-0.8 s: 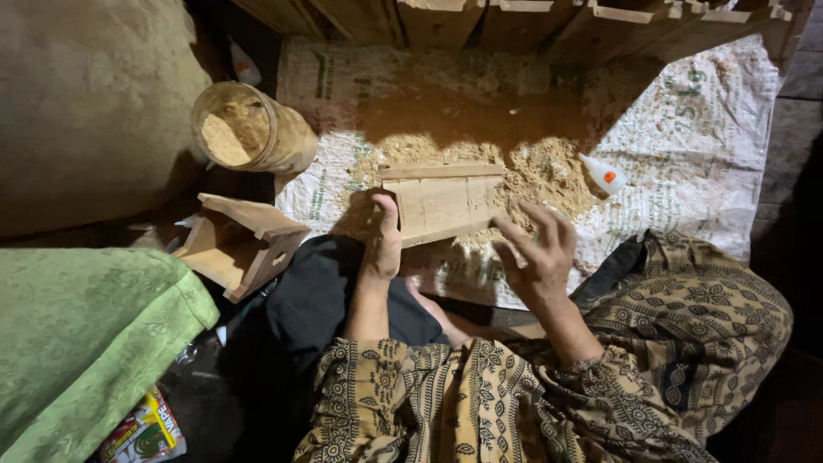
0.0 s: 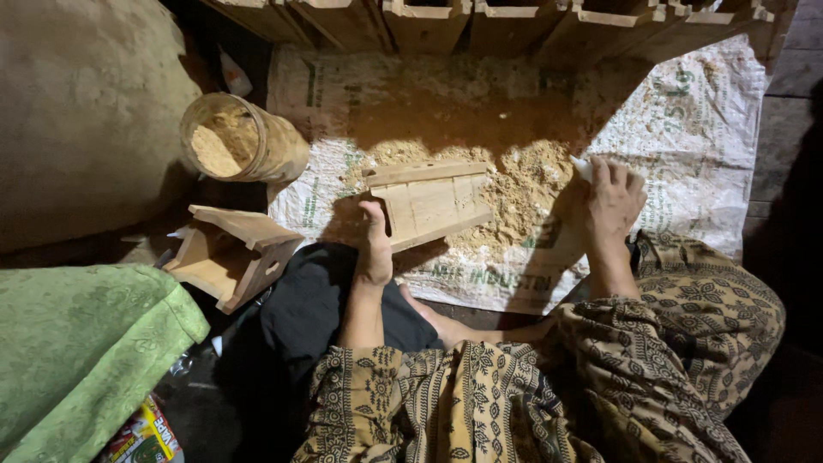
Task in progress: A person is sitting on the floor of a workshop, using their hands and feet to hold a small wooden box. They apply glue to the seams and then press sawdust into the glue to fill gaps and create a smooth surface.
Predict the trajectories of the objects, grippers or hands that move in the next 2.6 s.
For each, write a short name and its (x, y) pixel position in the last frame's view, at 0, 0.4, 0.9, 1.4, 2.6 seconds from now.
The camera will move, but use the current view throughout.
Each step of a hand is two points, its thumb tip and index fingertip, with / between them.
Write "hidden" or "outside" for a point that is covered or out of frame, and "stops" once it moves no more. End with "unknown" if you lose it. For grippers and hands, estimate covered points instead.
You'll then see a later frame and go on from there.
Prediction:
small white glue bottle: (592, 174) (612, 188) (472, 248) (429, 264) (420, 272)
left hand: (370, 198)/(385, 180) (374, 200)/(393, 180) (364, 204)/(387, 186) (369, 186)/(391, 189) (372, 191)/(407, 179)
right hand: (586, 182)/(597, 161) (591, 192)/(618, 186) (469, 258)/(476, 238) (442, 266)/(438, 255) (431, 273)/(431, 264)

